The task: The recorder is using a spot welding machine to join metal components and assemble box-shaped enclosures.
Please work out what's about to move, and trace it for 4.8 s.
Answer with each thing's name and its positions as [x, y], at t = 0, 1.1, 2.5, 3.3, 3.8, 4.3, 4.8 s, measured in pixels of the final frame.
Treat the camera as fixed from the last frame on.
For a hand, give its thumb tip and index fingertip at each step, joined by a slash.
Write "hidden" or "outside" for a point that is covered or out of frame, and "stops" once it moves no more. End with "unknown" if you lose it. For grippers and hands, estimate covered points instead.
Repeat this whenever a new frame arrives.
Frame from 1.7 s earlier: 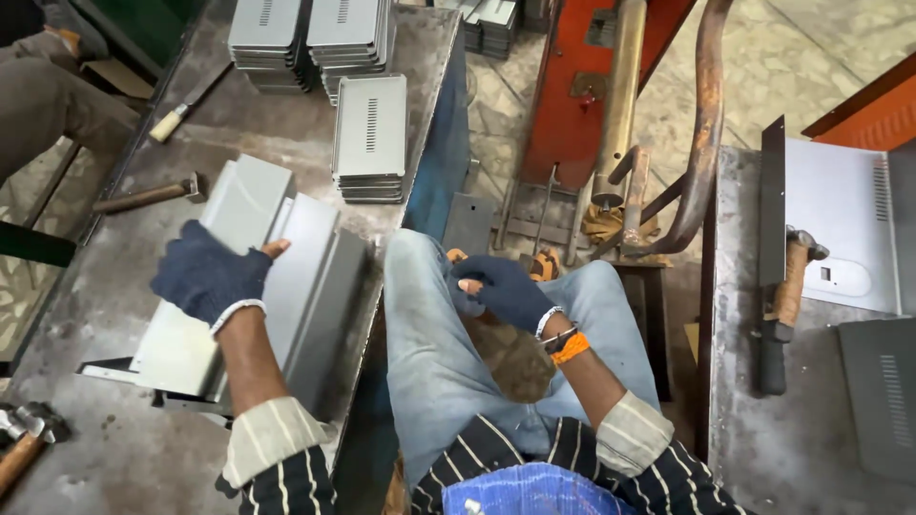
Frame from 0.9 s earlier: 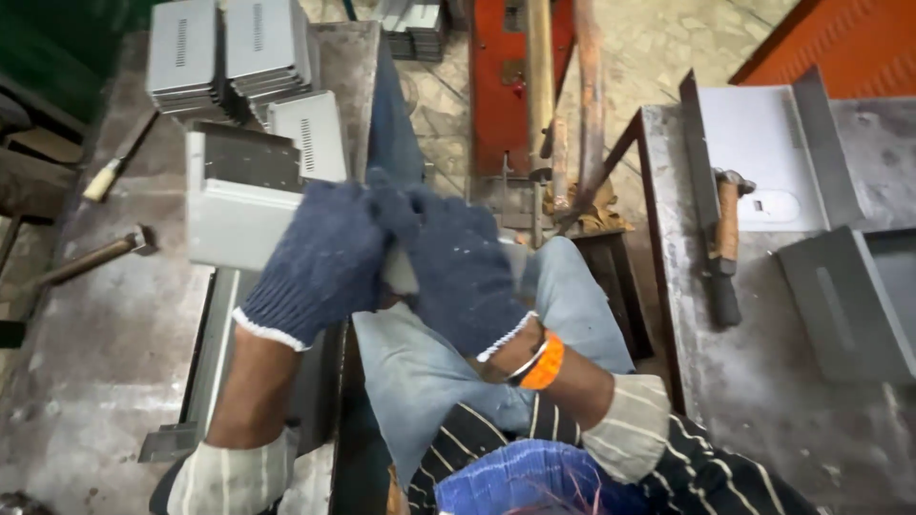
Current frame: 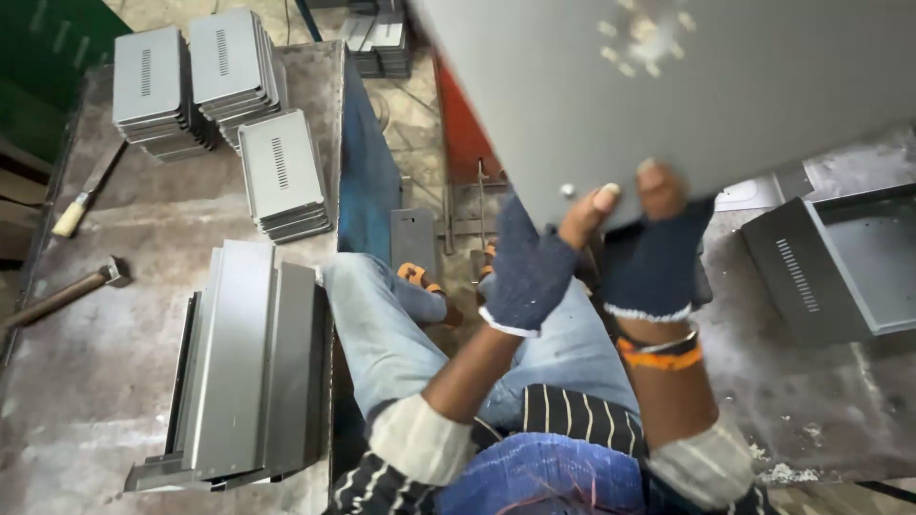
grey folded sheet-metal enclosure body: [658, 79] [624, 119] [586, 120] [590, 131] [589, 130] [620, 89] [623, 74]
small grey vented end panel: [279, 163] [279, 163] [383, 198] [457, 197] [459, 188] [490, 126] [487, 105]
left hand: [603, 200]/[578, 164] [548, 238]/[552, 229] [386, 225]/[430, 221] [441, 202]/[477, 217] [467, 223]/[460, 204] [543, 236]/[474, 149] [545, 212]/[478, 131]
right hand: [636, 179]/[629, 166] [594, 217]/[579, 197] [572, 212]/[564, 197] [582, 211]/[571, 196] [579, 208]/[571, 193] [605, 162]/[593, 148] [607, 146]/[593, 133]

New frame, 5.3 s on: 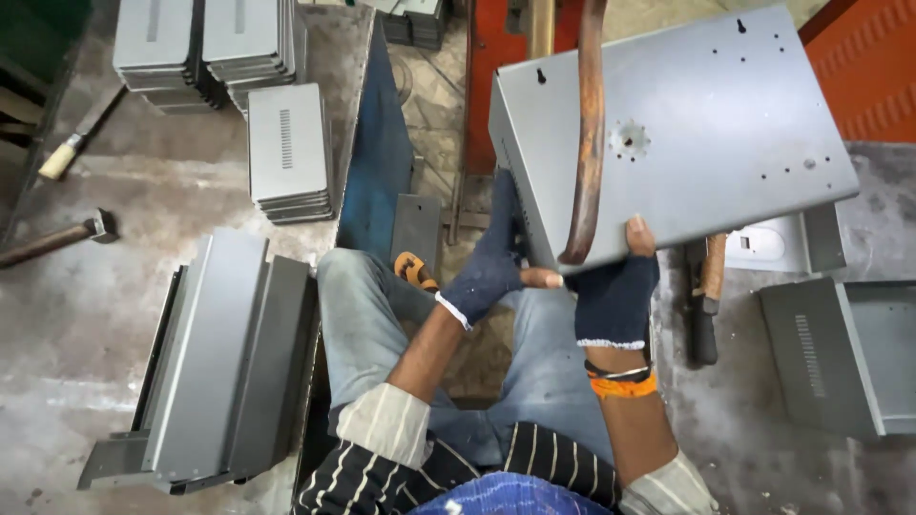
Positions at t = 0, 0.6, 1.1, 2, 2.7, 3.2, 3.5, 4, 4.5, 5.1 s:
grey folded sheet-metal enclosure body: [673, 132] [651, 174] [641, 188] [659, 154] [667, 145] [654, 148] [639, 142] [602, 146] [545, 127] [526, 103]
small grey vented end panel: [515, 179] [555, 247] [592, 309] [610, 291] [634, 283] [642, 284] [608, 276] [574, 277] [507, 255] [474, 230]
left hand: [558, 285]/[501, 171] [477, 221]/[447, 173] [501, 249]/[522, 208] [506, 235]/[530, 210] [542, 251]/[546, 214] [550, 273]/[543, 234] [526, 259]/[496, 202] [483, 256]/[469, 215] [423, 232]/[419, 213] [401, 204]/[402, 190]
right hand: [637, 225]/[620, 195] [652, 277]/[637, 248] [725, 250]/[711, 211] [742, 227]/[701, 205] [763, 208]/[723, 201] [759, 193]/[714, 177] [741, 201]/[698, 186] [674, 204]/[648, 198] [632, 195]/[596, 170] [606, 185]/[587, 176]

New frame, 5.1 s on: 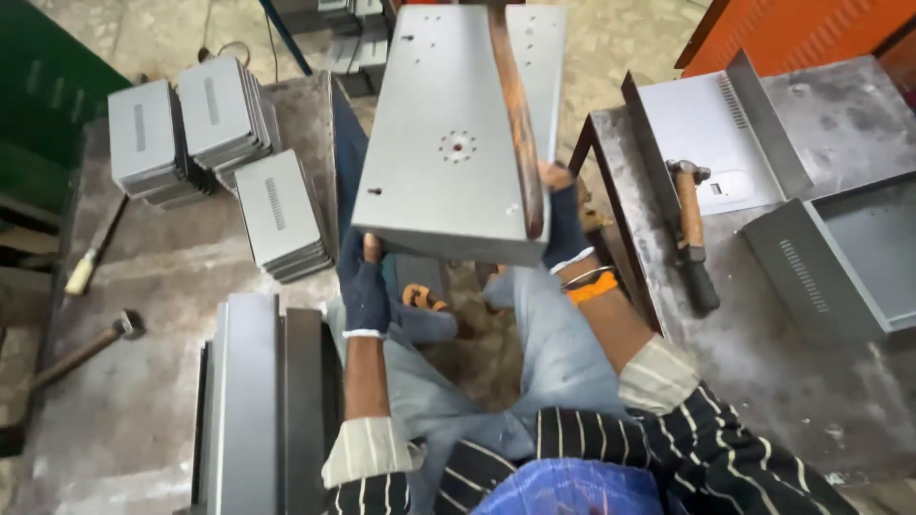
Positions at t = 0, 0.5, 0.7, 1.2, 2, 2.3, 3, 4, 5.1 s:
grey folded sheet-metal enclosure body: [461, 126] [558, 145] [578, 186] [567, 229] [645, 196] [646, 201] [631, 184] [630, 203] [451, 307]
small grey vented end panel: [447, 248] [545, 264] [528, 284] [486, 250] [504, 262] [505, 266] [498, 247] [491, 270] [553, 308]
left hand: [374, 241]/[373, 229] [464, 252]/[442, 213] [488, 256]/[444, 230] [479, 213]/[456, 170] [512, 271]/[490, 206] [511, 267]/[492, 206] [508, 247]/[478, 192] [437, 226]/[476, 207] [467, 246]/[449, 278]
right hand: [554, 177]/[536, 174] [631, 197]/[603, 184] [627, 230]/[642, 194] [537, 173]/[559, 187] [550, 180]/[583, 196] [550, 184]/[579, 199] [544, 166]/[580, 181] [539, 203]/[572, 213] [621, 255]/[611, 220]

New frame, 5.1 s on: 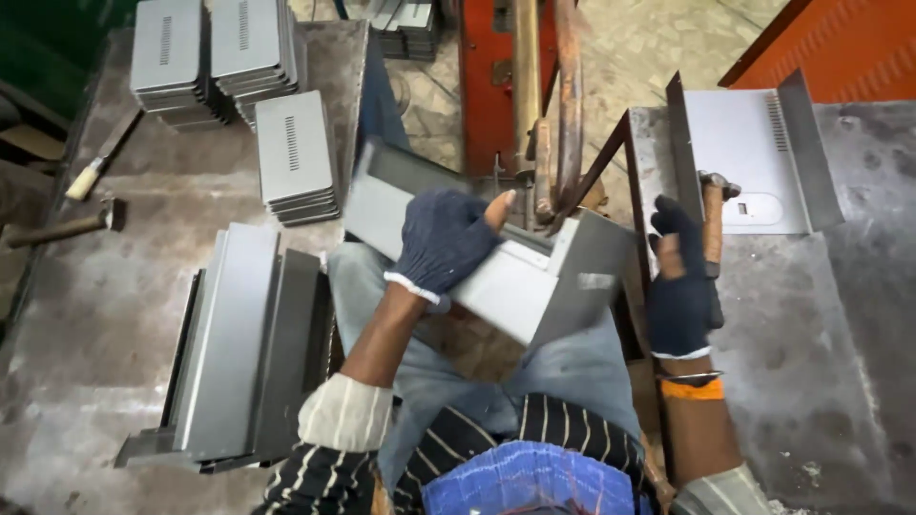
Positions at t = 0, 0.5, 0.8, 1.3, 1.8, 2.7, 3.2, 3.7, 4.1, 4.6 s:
grey folded sheet-metal enclosure body: [479, 257] [433, 173] [435, 165] [438, 159] [438, 162] [438, 163] [438, 159] [448, 171] [448, 191] [458, 250]
small grey vented end panel: [584, 279] [568, 233] [571, 234] hidden hidden hidden hidden hidden hidden [599, 256]
ball-peen hammer with wooden handle: [713, 219] [713, 219] [713, 219] [713, 219] [713, 219] [713, 219] [713, 219] [713, 219] [713, 219] [733, 222]
left hand: [511, 199]/[483, 229] [517, 167]/[495, 167] [515, 164]/[497, 163] [526, 149]/[508, 156] [523, 159]/[510, 155] [527, 147]/[511, 146] [533, 140]/[512, 139] [536, 147]/[516, 146] [533, 171]/[514, 174] [534, 223]/[515, 228]
right hand: [669, 238]/[665, 202] [565, 239]/[583, 158] [560, 235]/[582, 172] [554, 236]/[582, 177] [556, 237]/[582, 178] [595, 187]/[587, 144] [597, 176]/[593, 138] [600, 189]/[593, 163] [620, 197]/[611, 175] [715, 235]/[737, 233]

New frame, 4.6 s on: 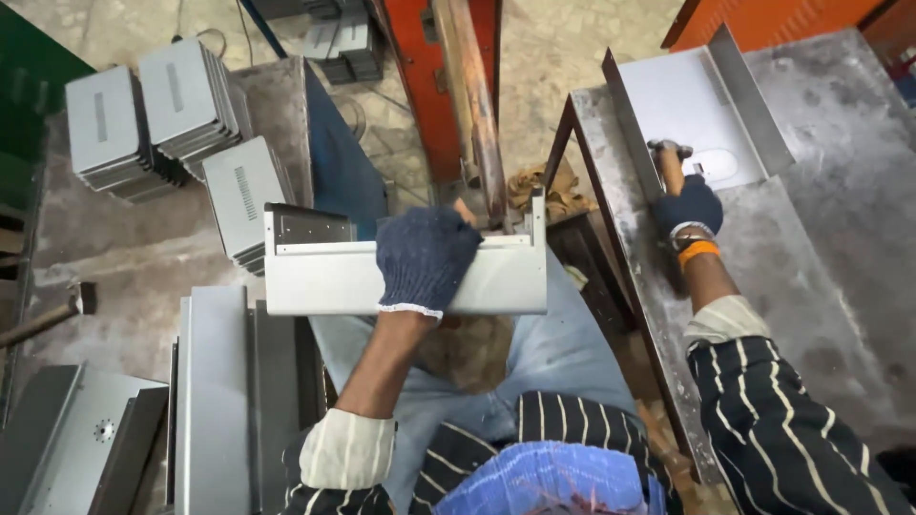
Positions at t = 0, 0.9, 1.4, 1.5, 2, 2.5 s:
grey folded sheet-metal enclosure body: [405, 269] [436, 285] [443, 294] [449, 294] [562, 316] outside
small grey vented end panel: [540, 243] [552, 238] [566, 254] [574, 256] [710, 303] outside
ball-peen hammer with wooden handle: [673, 179] [644, 331] [684, 183] [684, 152] [708, 173] [708, 173]
left hand: [471, 227]/[456, 235] [476, 223]/[462, 244] [474, 233]/[465, 267] [482, 237]/[475, 271] [619, 263]/[598, 297] [891, 341]/[900, 321]
right hand: [663, 194]/[682, 187] [620, 295]/[610, 288] [669, 172]/[666, 173] [669, 160]/[671, 145] [723, 195]/[677, 211] unknown

